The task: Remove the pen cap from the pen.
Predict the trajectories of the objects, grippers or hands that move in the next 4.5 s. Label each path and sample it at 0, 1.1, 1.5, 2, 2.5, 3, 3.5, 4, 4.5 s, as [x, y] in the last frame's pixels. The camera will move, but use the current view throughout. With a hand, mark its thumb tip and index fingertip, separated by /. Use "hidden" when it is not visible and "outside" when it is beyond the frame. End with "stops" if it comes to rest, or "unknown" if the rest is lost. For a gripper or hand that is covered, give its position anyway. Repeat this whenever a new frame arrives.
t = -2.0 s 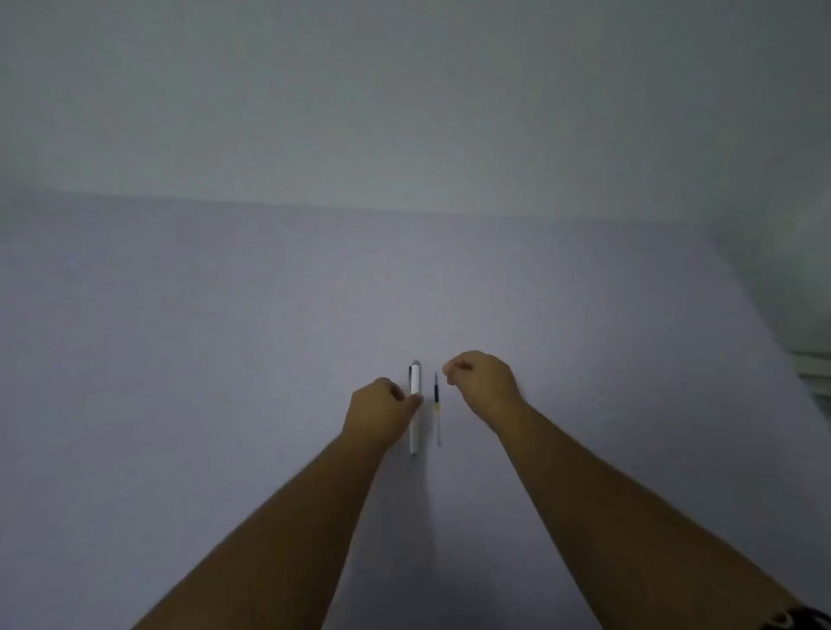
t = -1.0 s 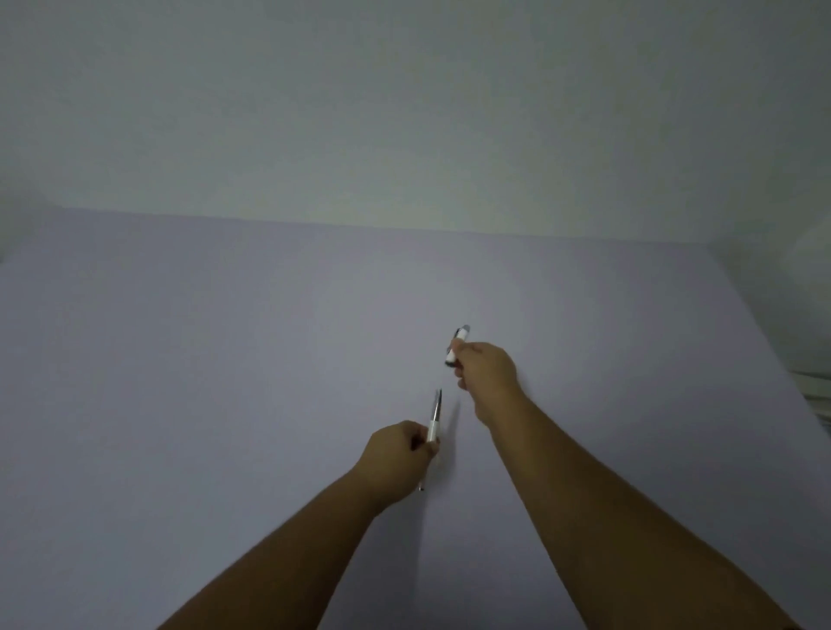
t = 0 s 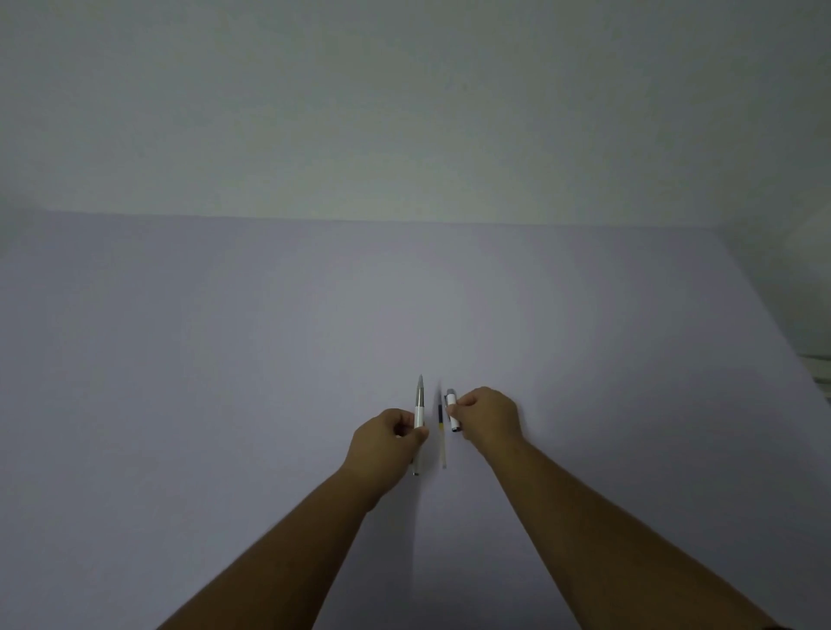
white pen barrel: [418, 440] [423, 436] [423, 432] [424, 433] [426, 434] [429, 433] [433, 432] [430, 431] [427, 436]
silver pen tip section: [421, 391] [438, 384] [437, 379] [436, 379] [442, 379] [443, 377] [446, 378] [446, 378] [478, 365]
left hand: [422, 424]/[421, 426] [426, 419]/[436, 429] [427, 417]/[435, 425] [428, 418]/[436, 426] [431, 418]/[438, 425] [434, 419]/[441, 424] [435, 417]/[444, 424] [434, 416]/[441, 422] [431, 422]/[438, 428]
right hand: [449, 404]/[454, 419] [424, 384]/[423, 365] [421, 378]/[426, 378] [428, 378]/[423, 375] [422, 378]/[428, 377] [429, 375]/[427, 369] [435, 378]/[433, 367] [432, 365]/[436, 373] [473, 361]/[469, 352]

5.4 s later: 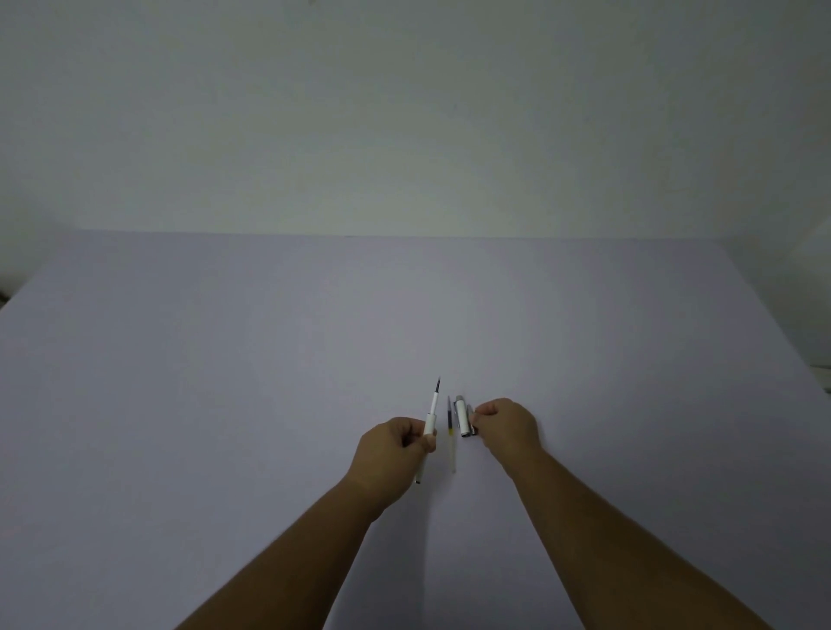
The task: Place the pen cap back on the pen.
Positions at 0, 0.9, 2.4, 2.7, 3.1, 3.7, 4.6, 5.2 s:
silver pen tip section: [471, 421] [471, 419] [471, 419] [471, 419] [471, 419] [471, 419] [471, 419] [465, 388]
white ink refill with black tip: [434, 403] [490, 370] [481, 424] stops
clear refill with dark blue ink: [451, 435] [451, 435] [449, 425] [445, 438] [448, 402] [454, 388] [434, 404] [430, 407]
left hand: [431, 435]/[435, 437] [435, 430]/[439, 435] [421, 427]/[422, 428] [414, 434]/[414, 433] [415, 433]/[415, 433] [440, 421]/[437, 423] [431, 422]/[431, 421] [426, 426]/[424, 424]
right hand: [477, 417]/[475, 425] [494, 346]/[495, 347] [447, 430]/[461, 427] [459, 437]/[463, 435] [447, 412]/[446, 413] [445, 399]/[444, 399] [487, 414]/[485, 431] [469, 402]/[479, 422]

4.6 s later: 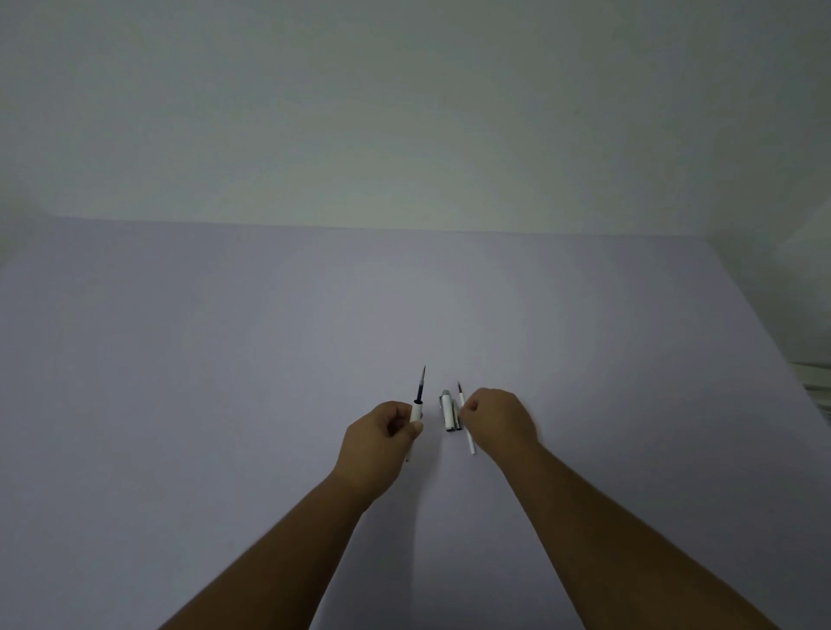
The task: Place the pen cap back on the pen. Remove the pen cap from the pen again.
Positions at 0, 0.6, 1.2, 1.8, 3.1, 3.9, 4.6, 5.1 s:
white pen barrel: [413, 431] [407, 435] [411, 422] [416, 424] [419, 411] [424, 407] stops
silver pen tip section: [457, 416] [450, 384] [442, 345] [434, 376] [442, 357] [446, 357] [447, 354] [455, 356]
left hand: [415, 417]/[416, 416] [410, 420]/[409, 418] [418, 409]/[416, 415] [423, 408]/[422, 413] [427, 393]/[424, 400] [432, 390]/[428, 393] stops
right hand: [473, 409]/[470, 426] [454, 396]/[465, 417] [438, 347]/[440, 340] [424, 379]/[426, 375] [419, 352]/[429, 368] [424, 354]/[442, 371] [431, 353]/[426, 357] [427, 359]/[429, 363]

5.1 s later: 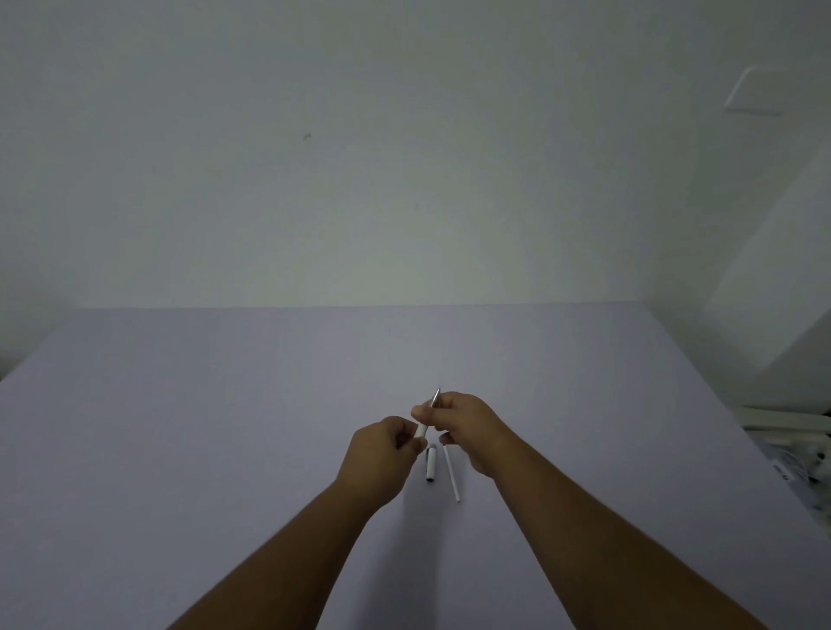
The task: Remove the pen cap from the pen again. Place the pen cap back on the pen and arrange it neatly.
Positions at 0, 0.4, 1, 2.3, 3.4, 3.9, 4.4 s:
white pen barrel: [414, 449] [415, 446] [405, 450] [403, 451] [411, 487] stops
white pen cap with clip: [431, 464] [431, 464] [431, 464] [422, 392] [412, 438] [411, 441] [416, 444]
silver pen tip section: [432, 404] [432, 401] [409, 403] [415, 417] hidden hidden hidden
left hand: [421, 432]/[415, 436] [420, 428]/[414, 434] [410, 435]/[408, 438] [411, 439]/[407, 443] [418, 472]/[413, 476] stops
right hand: [411, 408]/[413, 412] [419, 402]/[414, 409] [442, 420]/[441, 430] [417, 394]/[417, 392] [452, 465]/[454, 463] [449, 472]/[448, 467] [436, 477]/[439, 472]

